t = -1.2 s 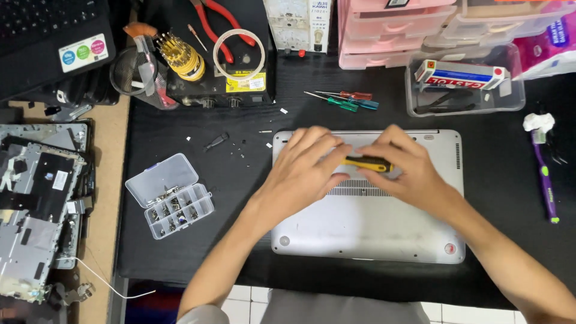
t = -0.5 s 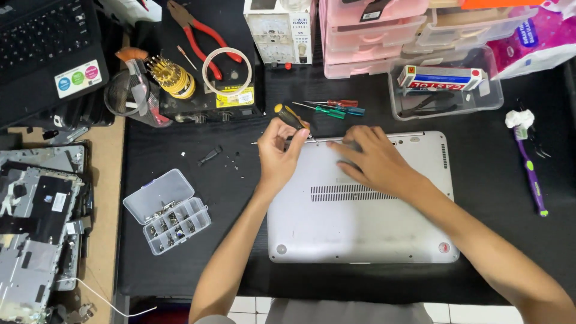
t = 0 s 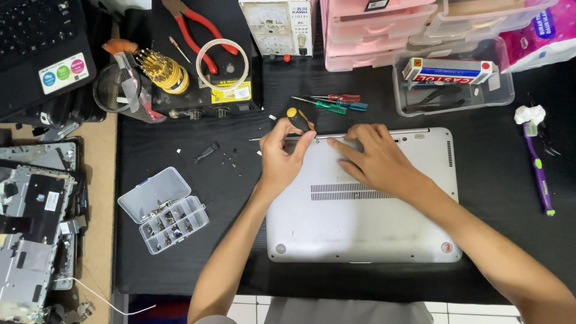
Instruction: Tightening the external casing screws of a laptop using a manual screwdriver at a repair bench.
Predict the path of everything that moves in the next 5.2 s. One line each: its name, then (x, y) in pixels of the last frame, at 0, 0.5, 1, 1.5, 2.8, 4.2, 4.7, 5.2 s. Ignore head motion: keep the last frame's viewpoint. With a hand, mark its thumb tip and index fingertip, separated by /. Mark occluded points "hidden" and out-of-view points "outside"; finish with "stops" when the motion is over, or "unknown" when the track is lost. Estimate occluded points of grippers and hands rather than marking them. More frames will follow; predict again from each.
yellow and black screwdriver: (299, 121) (307, 124) (309, 126) (304, 131) (312, 130) (315, 128) (314, 127) (309, 125)
left hand: (312, 132)/(305, 128) (318, 135)/(312, 131) (318, 137)/(317, 129) (319, 137)/(311, 128) (321, 136)/(315, 135) stops
right hand: (342, 163)/(335, 146) (342, 163)/(336, 146) (339, 147)/(329, 126) (299, 139)/(299, 129) (302, 147)/(315, 125) (309, 130)/(315, 127) (310, 136)/(307, 119) (304, 141)/(306, 113)

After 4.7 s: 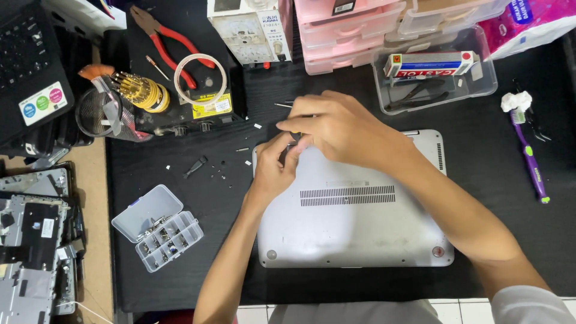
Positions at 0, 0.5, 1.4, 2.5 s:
left hand: (300, 143)/(303, 145) (306, 143)/(302, 144) (301, 142)/(301, 147) (313, 151)/(301, 131)
right hand: (290, 148)/(288, 129) (287, 152)/(287, 122) (286, 143)/(278, 123) (287, 157)/(283, 136)

